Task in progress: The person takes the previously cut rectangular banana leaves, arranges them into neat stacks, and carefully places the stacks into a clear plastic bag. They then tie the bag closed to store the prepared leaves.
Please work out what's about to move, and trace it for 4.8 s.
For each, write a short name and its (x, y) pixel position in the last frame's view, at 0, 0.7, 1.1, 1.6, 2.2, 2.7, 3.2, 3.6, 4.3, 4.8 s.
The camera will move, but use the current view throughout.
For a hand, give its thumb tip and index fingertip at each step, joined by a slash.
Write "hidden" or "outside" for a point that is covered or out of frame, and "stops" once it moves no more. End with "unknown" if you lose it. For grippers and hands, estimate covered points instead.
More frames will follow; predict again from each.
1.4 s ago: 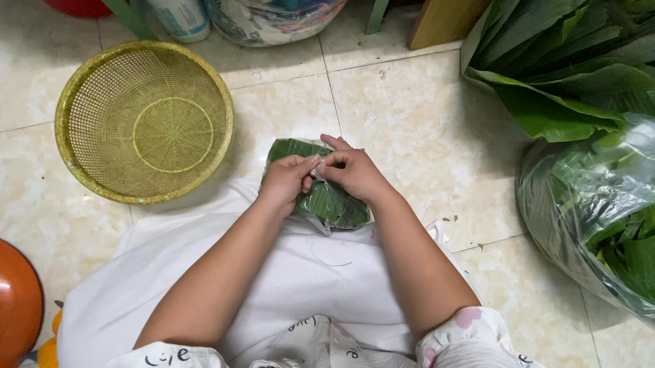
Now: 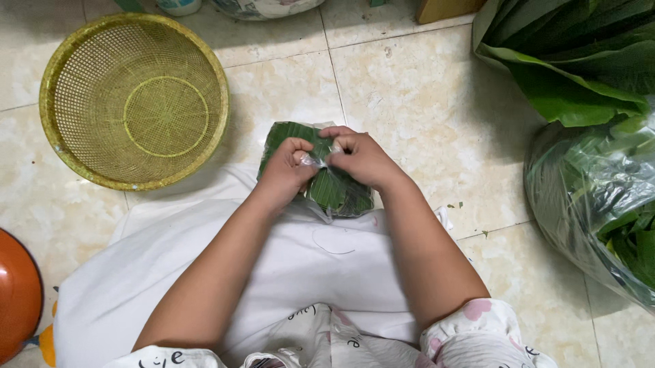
clear plastic bag of stacked banana leaf pieces: (317, 171) (314, 172) (309, 179) (308, 180) (307, 181) stops
left hand: (319, 168)/(312, 150) (305, 183)/(301, 189) (292, 195)/(291, 202) (297, 203)/(294, 201) (310, 181)/(311, 164) (301, 175)/(305, 163) (307, 183)/(309, 168) (300, 169)/(307, 165) (306, 186)/(309, 185) (301, 178)/(299, 172)
right hand: (328, 154)/(331, 161) (350, 144)/(343, 123) (346, 142)/(346, 124) (331, 138)/(331, 134) (311, 187)/(317, 182) (299, 187)/(297, 182) (306, 180)/(297, 177) (309, 179)/(313, 169) (308, 182)/(304, 179) (309, 174)/(308, 180)

